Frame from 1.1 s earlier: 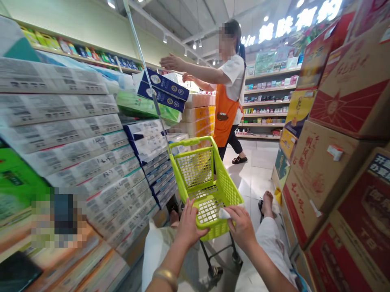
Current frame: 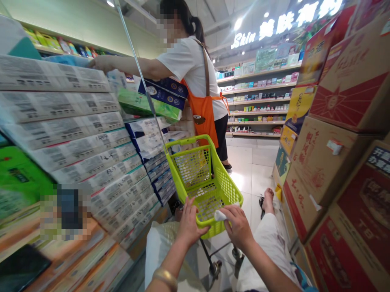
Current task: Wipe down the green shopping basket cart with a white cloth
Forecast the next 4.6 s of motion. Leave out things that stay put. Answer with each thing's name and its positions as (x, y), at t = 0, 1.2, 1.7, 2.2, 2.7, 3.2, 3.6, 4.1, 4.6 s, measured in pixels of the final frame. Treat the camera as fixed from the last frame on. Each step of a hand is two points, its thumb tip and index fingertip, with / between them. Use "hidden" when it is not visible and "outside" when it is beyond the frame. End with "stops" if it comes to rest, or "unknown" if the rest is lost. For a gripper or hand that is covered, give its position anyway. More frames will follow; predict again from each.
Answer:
green shopping basket cart: (202, 184) (208, 190) (208, 191) (209, 191) (211, 191) stops
white cloth: (220, 215) (221, 236) (218, 245) (230, 242) (230, 217) (233, 202) (228, 219) stops
left hand: (205, 226)/(200, 215) (200, 246)/(196, 226) (193, 244)/(191, 218) (210, 249)/(214, 222) (213, 253)/(214, 245) (207, 247)/(207, 244) (205, 245)/(205, 244) (204, 242)/(203, 243) (203, 241)/(202, 244)
right hand: (226, 218)/(218, 211) (229, 241)/(220, 232) (225, 245)/(215, 238) (235, 242)/(224, 233) (233, 220)/(225, 216) (236, 205)/(228, 201) (232, 217)/(223, 215) stops

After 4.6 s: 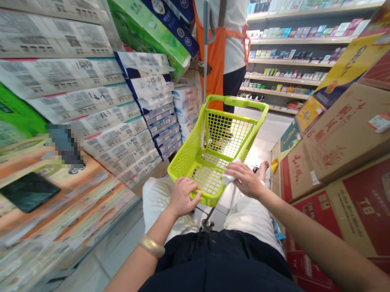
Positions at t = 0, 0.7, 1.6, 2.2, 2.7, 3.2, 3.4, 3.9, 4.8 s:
white cloth: (228, 178) (228, 175) (228, 178) (231, 171) (226, 183) (223, 189) (226, 179) (227, 174) (225, 180)
right hand: (233, 177)/(224, 174) (233, 175)/(224, 172) (232, 180)/(223, 176) (235, 172)/(227, 169) (231, 181)/(222, 178) (228, 188)/(219, 185) (229, 181)/(221, 177) (231, 176)/(224, 173) (230, 179)/(222, 178)

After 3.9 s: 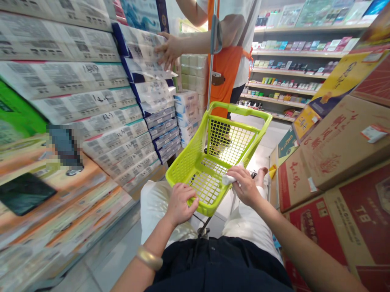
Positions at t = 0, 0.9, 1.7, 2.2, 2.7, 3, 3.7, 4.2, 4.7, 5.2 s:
green shopping basket cart: (217, 158) (217, 158) (216, 159) (216, 159) (217, 159) (217, 160) (217, 159) (217, 159) (220, 161) (230, 160)
white cloth: (228, 179) (226, 185) (220, 196) (221, 192) (225, 190) (223, 192) (223, 194) (227, 187) (221, 192) (211, 188)
left hand: (199, 198)/(195, 203) (198, 198)/(195, 204) (197, 198)/(194, 204) (197, 198)/(195, 204) (198, 198)/(195, 204) (197, 199)/(194, 204) (198, 199)/(195, 204) (199, 199)/(195, 205) (193, 194)/(189, 202) (198, 183)/(201, 178)
right hand: (232, 181)/(224, 177) (230, 184)/(222, 182) (225, 195)/(217, 191) (226, 192)/(218, 189) (229, 190)/(221, 186) (229, 192)/(220, 188) (227, 195)/(219, 191) (230, 187)/(224, 184) (225, 194)/(219, 189) (215, 190)/(208, 184)

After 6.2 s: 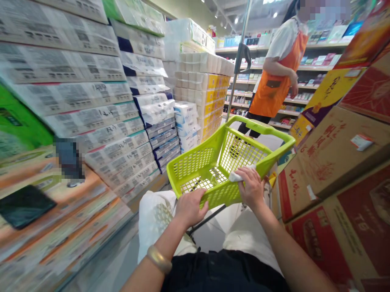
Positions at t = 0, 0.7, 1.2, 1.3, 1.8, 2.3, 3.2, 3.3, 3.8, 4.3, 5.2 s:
white cloth: (236, 176) (229, 180) (236, 177) (227, 181) (236, 177) (230, 180) (212, 186) (209, 188) (218, 183) (238, 172) (210, 187)
left hand: (206, 203)/(206, 192) (206, 202)/(207, 192) (205, 201)/(206, 192) (204, 202)/(205, 191) (203, 201)/(204, 191) (201, 201)/(203, 191) (199, 198)/(202, 189) stops
right hand: (239, 178)/(233, 173) (232, 183)/(226, 178) (238, 179)/(233, 174) (230, 184)/(224, 178) (238, 180)/(233, 174) (234, 183)/(228, 176) (217, 187)/(211, 183) (213, 190)/(205, 185) (223, 184)/(215, 179) (240, 176)/(235, 169) (215, 191)/(206, 185)

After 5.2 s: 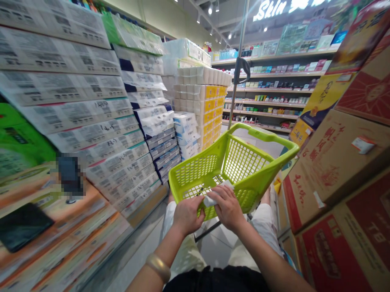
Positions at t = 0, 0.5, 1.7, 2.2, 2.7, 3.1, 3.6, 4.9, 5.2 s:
white cloth: (211, 199) (209, 202) (211, 199) (216, 195) (221, 193) (233, 185) (231, 187) (227, 190) (226, 190)
right hand: (216, 203)/(207, 196) (214, 204)/(204, 197) (215, 202)/(206, 196) (221, 197)/(213, 192) (225, 196)/(216, 190) (236, 188)/(230, 182) (236, 190)/(228, 183) (232, 193)/(224, 186) (232, 193)/(223, 186)

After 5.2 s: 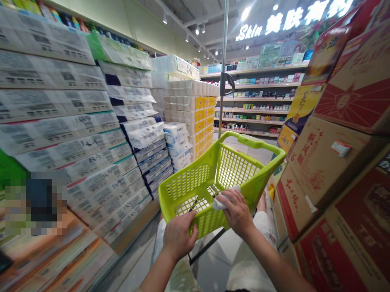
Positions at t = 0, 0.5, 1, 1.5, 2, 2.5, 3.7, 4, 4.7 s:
white cloth: (220, 203) (210, 212) (212, 210) (211, 213) (209, 212) (217, 207) (221, 191) (237, 185) (255, 182)
left hand: (193, 225)/(197, 215) (192, 225)/(197, 214) (192, 225)/(197, 214) (192, 225)/(197, 214) (199, 220)/(201, 207) (210, 217)/(212, 208) (201, 204)/(202, 199) (195, 200)/(194, 200) (191, 199)/(188, 205)
right hand: (226, 205)/(217, 199) (217, 213)/(206, 207) (218, 210)/(208, 205) (218, 213)/(207, 207) (214, 213)/(204, 207) (223, 207)/(213, 201) (224, 193)/(218, 188) (240, 188)/(233, 183) (257, 186)/(252, 179)

